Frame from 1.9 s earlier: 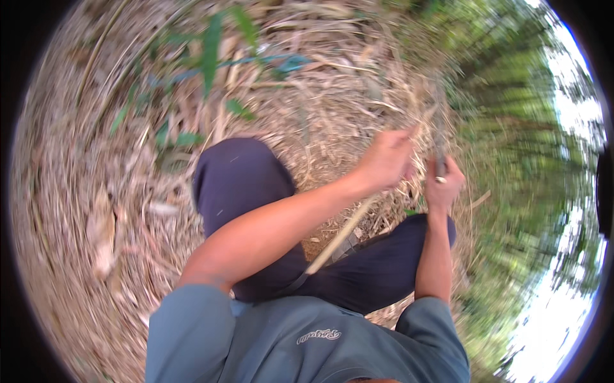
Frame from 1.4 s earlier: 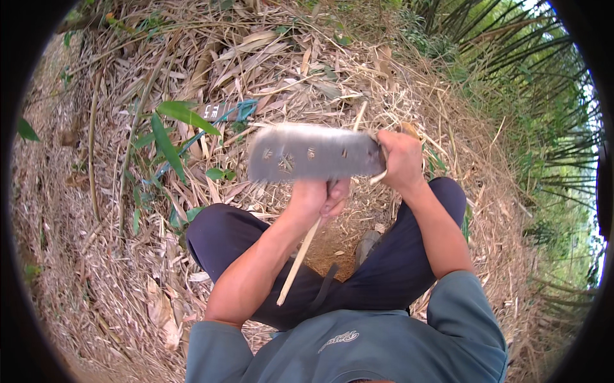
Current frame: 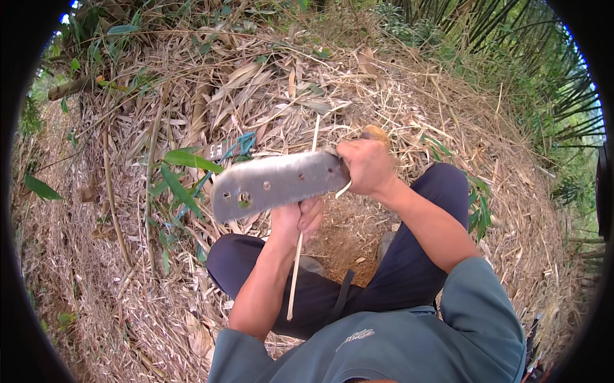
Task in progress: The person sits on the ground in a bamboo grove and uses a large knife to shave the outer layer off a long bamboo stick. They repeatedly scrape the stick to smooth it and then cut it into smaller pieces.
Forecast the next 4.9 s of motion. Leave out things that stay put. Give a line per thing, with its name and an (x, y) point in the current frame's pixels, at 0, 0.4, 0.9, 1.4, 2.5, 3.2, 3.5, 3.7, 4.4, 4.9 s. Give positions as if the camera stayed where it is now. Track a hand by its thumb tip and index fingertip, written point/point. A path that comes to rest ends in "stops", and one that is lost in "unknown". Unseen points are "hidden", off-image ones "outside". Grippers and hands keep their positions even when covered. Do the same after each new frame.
large knife with wooden handle: (302, 176) (303, 157) (337, 92) (300, 171) (337, 135) (329, 234) stops
pale shaved bamboo stick: (303, 218) (301, 217) (300, 219) (294, 217) (296, 218) (279, 146) (276, 143) (356, 116) (334, 139) (319, 131)
left hand: (299, 176)/(313, 180) (302, 177)/(311, 176) (305, 181)/(313, 157) (291, 175)/(303, 186) (284, 167)/(294, 154) (223, 153)/(234, 152) (247, 150)/(254, 155) (178, 219)/(186, 216) (261, 255)/(259, 262) (224, 281)/(228, 287)
right hand: (334, 167)/(340, 154) (339, 159)/(342, 151) (352, 126)/(356, 126) (335, 164)/(341, 158) (356, 157)/(366, 157) (314, 162)/(313, 169) (329, 159)/(318, 165) (370, 134)/(355, 135) (358, 159)/(344, 162) (352, 163)/(340, 164)

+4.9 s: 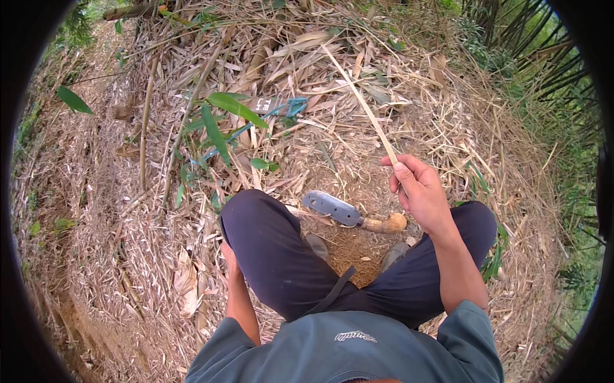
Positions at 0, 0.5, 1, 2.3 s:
pale shaved bamboo stick: (374, 122) (268, 184) (263, 189) (279, 183)
thin green bamboo tube: hidden (185, 144) (179, 146) (172, 129)
left hand: (230, 231)/(232, 238) (171, 134)/(175, 139) (177, 138)/(183, 142) (177, 122)/(190, 129)
right hand: (395, 166)/(384, 162) (342, 226)/(322, 203) (336, 234)/(318, 210) (346, 228)/(329, 205)

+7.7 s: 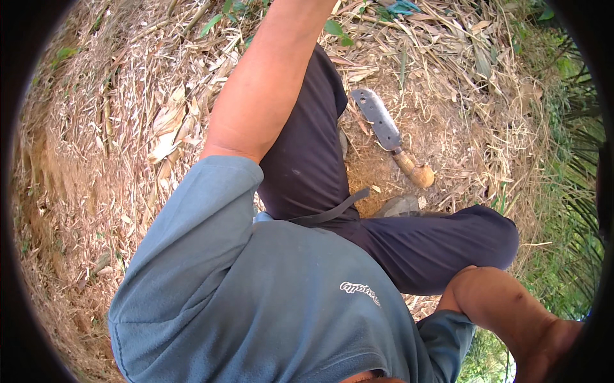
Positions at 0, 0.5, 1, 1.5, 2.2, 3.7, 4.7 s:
large knife with wooden handle: (390, 141) (390, 141) (390, 141) (390, 141) (390, 141) (390, 141) (413, 121)
pale shaved bamboo stick: hidden hidden (588, 240) (529, 102) (448, 58) (487, 43) outside
thin green bamboo tube: hidden hidden (384, 29) (350, 65) stops
left hand: outside outside (369, 41)/(364, 38) (403, 21)/(394, 0) outside (447, 33)/(428, 34) outside

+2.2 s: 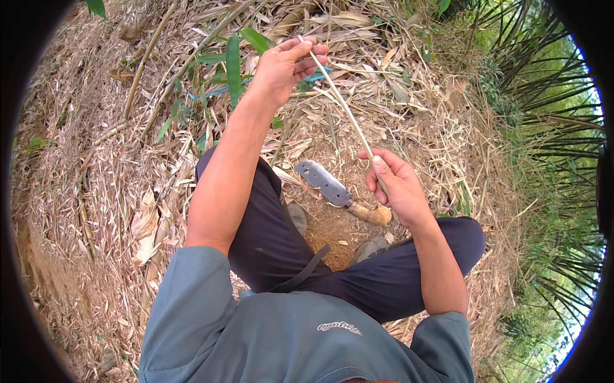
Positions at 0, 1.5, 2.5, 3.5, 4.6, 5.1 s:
large knife with wooden handle: (340, 196) (340, 196) (352, 173) (374, 116) (383, 127) (434, 84)
pale shaved bamboo stick: (349, 115) (381, 81) (319, 23) (417, 77) (421, 82) (406, 120)
left hand: (309, 43)/(314, 42) (345, 92)/(332, 99) (308, 45)/(319, 56) (374, 131)/(366, 138) (371, 135)/(358, 145) (374, 160)/(369, 171)
right hand: (376, 156)/(359, 158) (433, 116)/(443, 111) (370, 190)/(377, 179) (401, 142)/(415, 139) (417, 132)/(424, 131) (451, 124)/(453, 126)

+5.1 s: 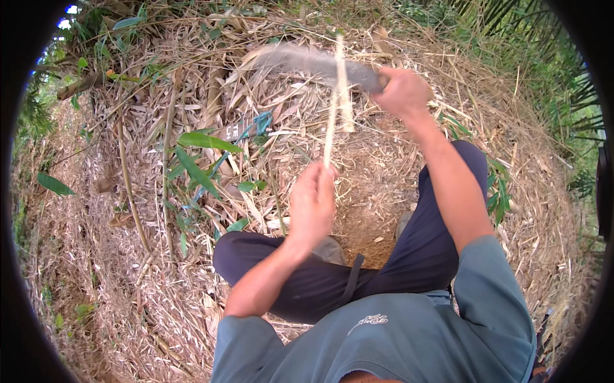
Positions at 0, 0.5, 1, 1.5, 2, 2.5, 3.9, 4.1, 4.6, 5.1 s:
large knife with wooden handle: (331, 69) (363, 88) (292, 187) (319, 89) (341, 65) (295, 197) (404, 68) (305, 176) (304, 191) (391, 57)
pale shaved bamboo stick: (332, 120) (287, 121) (294, 114) (316, 128) (303, 122) (311, 110) (316, 125) (311, 105) (305, 111) (374, 143)
left hand: (330, 172)/(335, 182) (295, 172)/(308, 174) (306, 203)/(305, 188) (316, 190)/(327, 196) (295, 179)/(314, 184) (319, 199)/(317, 195) (318, 186)/(324, 195) (317, 189)/(320, 190) (313, 199)/(315, 200) (341, 225)/(345, 231)
right hand: (378, 83)/(383, 82) (365, 98)/(374, 106) (330, 167)/(335, 157) (362, 105)/(365, 94) (370, 98)/(377, 96) (331, 189)/(341, 174) (393, 80)/(400, 83) (346, 165)/(354, 154) (341, 162)/(347, 157) (388, 71)/(394, 74)

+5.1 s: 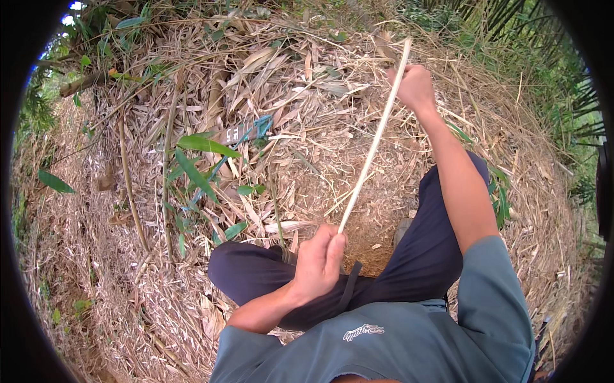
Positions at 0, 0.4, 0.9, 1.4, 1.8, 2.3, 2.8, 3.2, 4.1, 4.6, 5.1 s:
large knife with wooden handle: (391, 65) (298, 135) (291, 199) (296, 187) (384, 46) (286, 203) (311, 142) (366, 54) (300, 169) (335, 82) (321, 125)
pale shaved bamboo stick: (372, 151) (295, 124) (296, 119) (297, 113) (344, 151) (284, 124) (303, 125) (342, 167) (305, 99) (325, 153) (318, 169)
left hand: (337, 233)/(341, 239) (296, 187)/(311, 187) (302, 216)/(304, 208) (298, 198)/(302, 202) (329, 220)/(336, 220) (297, 212)/(298, 199) (307, 198)/(312, 194) (322, 239)/(329, 234) (310, 180)/(310, 177) (321, 236)/(329, 218) (319, 248)/(328, 235)
right hand: (389, 78)/(395, 82) (346, 153)/(352, 138) (326, 184)/(335, 173) (333, 162)/(339, 157) (390, 81)/(398, 86) (321, 193)/(329, 181) (348, 151)/(353, 136) (383, 88)/(392, 90) (339, 157)/(347, 147) (370, 105)/(376, 96) (357, 117)/(360, 110)

